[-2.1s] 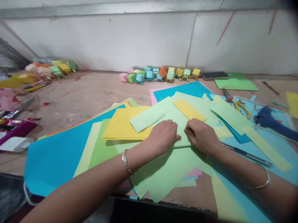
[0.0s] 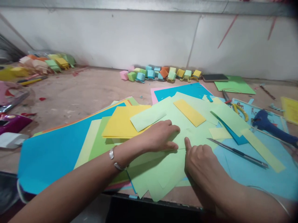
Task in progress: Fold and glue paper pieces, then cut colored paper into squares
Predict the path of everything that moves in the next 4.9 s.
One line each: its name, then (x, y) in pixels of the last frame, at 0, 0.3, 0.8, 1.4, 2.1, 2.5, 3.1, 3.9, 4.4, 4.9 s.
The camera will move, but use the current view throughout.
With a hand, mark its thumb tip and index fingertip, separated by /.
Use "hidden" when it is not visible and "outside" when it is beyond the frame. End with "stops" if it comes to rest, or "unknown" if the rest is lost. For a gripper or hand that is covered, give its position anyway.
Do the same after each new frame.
light green folded paper: (182, 138) (181, 138) (176, 138) (176, 130) (195, 131) hidden hidden hidden hidden (174, 123)
light green creased paper square: (148, 117) (148, 117) (151, 115) (152, 117) (175, 129) (173, 135) (176, 123) (177, 129) (174, 136) (172, 141)
left hand: (177, 147)/(177, 134) (172, 148)/(168, 133) (145, 128)/(144, 118) (143, 120)/(143, 114) (180, 145)/(172, 133) (166, 132)/(165, 131) (161, 128)/(160, 131) (160, 125)/(161, 126) (160, 127)/(161, 130) (156, 132)/(160, 137)
right hand: (196, 158)/(183, 140) (197, 156)/(183, 140) (198, 156)/(184, 141) (191, 145)/(187, 141) (181, 136)/(176, 136) (185, 130)/(182, 119) (187, 129)/(187, 134) (186, 128)/(190, 113) (188, 127)/(186, 131) (181, 132)/(196, 139)

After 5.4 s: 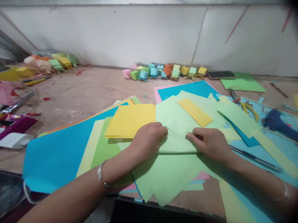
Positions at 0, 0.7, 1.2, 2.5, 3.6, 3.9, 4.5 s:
light green creased paper square: (177, 144) (183, 143) (185, 143) (183, 145) stops
left hand: (160, 134)/(163, 140) (180, 146)/(171, 140) (179, 152)/(171, 140) (172, 136)/(175, 142) (174, 157)/(186, 140) (175, 155)/(187, 140) (174, 157)/(185, 137)
right hand: (187, 135)/(202, 143) (187, 137)/(201, 143) (193, 134)/(197, 141) (196, 136)/(200, 143) (200, 143)/(200, 153) (188, 168)/(177, 156) (195, 171)/(181, 154)

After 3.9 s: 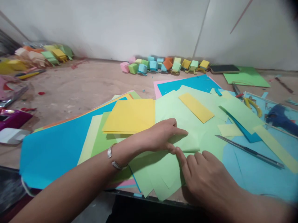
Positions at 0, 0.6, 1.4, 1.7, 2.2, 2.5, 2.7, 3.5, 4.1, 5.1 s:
light green creased paper square: (184, 142) (184, 143) (180, 143) (182, 142) (198, 129) (183, 130) (173, 138) (191, 112) (214, 100) (195, 112)
left hand: (175, 151)/(187, 135) (174, 153)/(186, 133) (169, 161)/(174, 152) (164, 163)/(175, 152) (145, 162)/(151, 147) (146, 163)/(151, 150) (145, 163)/(150, 153) (145, 164)/(150, 155) (146, 163)/(150, 156) (160, 138)/(164, 130)
right hand: (188, 163)/(177, 151) (195, 167)/(182, 150) (198, 166)/(185, 150) (202, 159)/(196, 166) (218, 130)/(224, 140) (207, 131)/(205, 137) (196, 135)/(193, 140) (204, 117)/(201, 108) (230, 105)/(225, 110) (210, 114)/(206, 112)

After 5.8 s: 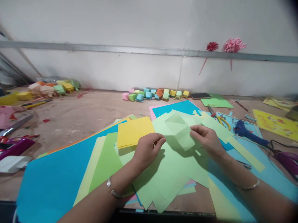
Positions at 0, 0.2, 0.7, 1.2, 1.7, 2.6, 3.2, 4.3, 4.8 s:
light green creased paper square: (180, 131) (179, 135) (172, 140) (175, 143) (176, 149) (175, 146) (176, 147) (176, 147) (178, 148)
left hand: (164, 138)/(165, 142) (170, 140)/(168, 141) (173, 146)/(173, 145) (163, 149)/(164, 142) (166, 173)/(173, 165) (164, 169)/(171, 161) (171, 168)/(171, 162) (175, 179)/(175, 162) (174, 176)/(175, 162)
right hand: (189, 132)/(188, 132) (187, 136)/(184, 136) (182, 144)/(181, 128) (186, 156)/(183, 162) (188, 158)/(185, 165) (183, 153)/(187, 160) (184, 154)/(187, 161) (187, 167)/(180, 162) (197, 169)/(188, 162)

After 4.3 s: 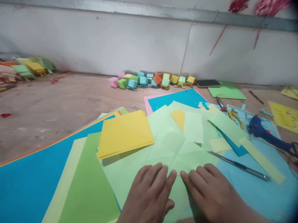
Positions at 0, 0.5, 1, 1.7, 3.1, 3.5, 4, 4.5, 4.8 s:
light green creased paper square: (177, 154) (179, 154) (178, 155) (178, 154) (178, 165) (182, 162) stops
left hand: (175, 198)/(175, 173) (174, 196)/(176, 174) (172, 194)/(177, 174) (173, 194)/(177, 174) (161, 190)/(167, 191) (172, 197)/(174, 193) (170, 191)/(176, 186) (173, 189)/(177, 186) (174, 190)/(177, 187)
right hand: (191, 185)/(182, 176) (203, 184)/(192, 172) (201, 176)/(202, 191) (202, 175)/(195, 176) (192, 195)/(191, 197) (185, 179)/(194, 184) (185, 170)/(197, 179) (183, 169)/(197, 178) (183, 168)/(197, 176)

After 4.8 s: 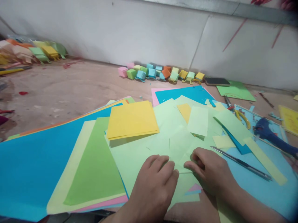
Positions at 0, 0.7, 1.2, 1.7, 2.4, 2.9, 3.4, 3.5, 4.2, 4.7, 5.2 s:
light green creased paper square: (186, 151) (187, 152) (188, 153) (188, 155) (182, 142) (188, 134) (185, 132) (184, 132) (184, 132) (186, 132) (188, 133)
left hand: (176, 175)/(179, 174) (175, 175)/(180, 175) (173, 179)/(177, 175) (176, 183)/(183, 170) (161, 162)/(166, 154) (164, 165)/(168, 157) (165, 168)/(166, 158) (165, 168)/(166, 157) (163, 165)/(171, 154) (169, 172)/(170, 153) (166, 171)/(170, 155)
right hand: (186, 158)/(198, 167) (215, 184)/(197, 173) (214, 183)/(202, 175) (204, 173)/(194, 169) (190, 155)/(178, 153) (184, 151)/(186, 154) (182, 144)/(188, 150) (182, 143)/(188, 150) (182, 143)/(187, 150) (185, 161)/(176, 153) (208, 150)/(201, 154)

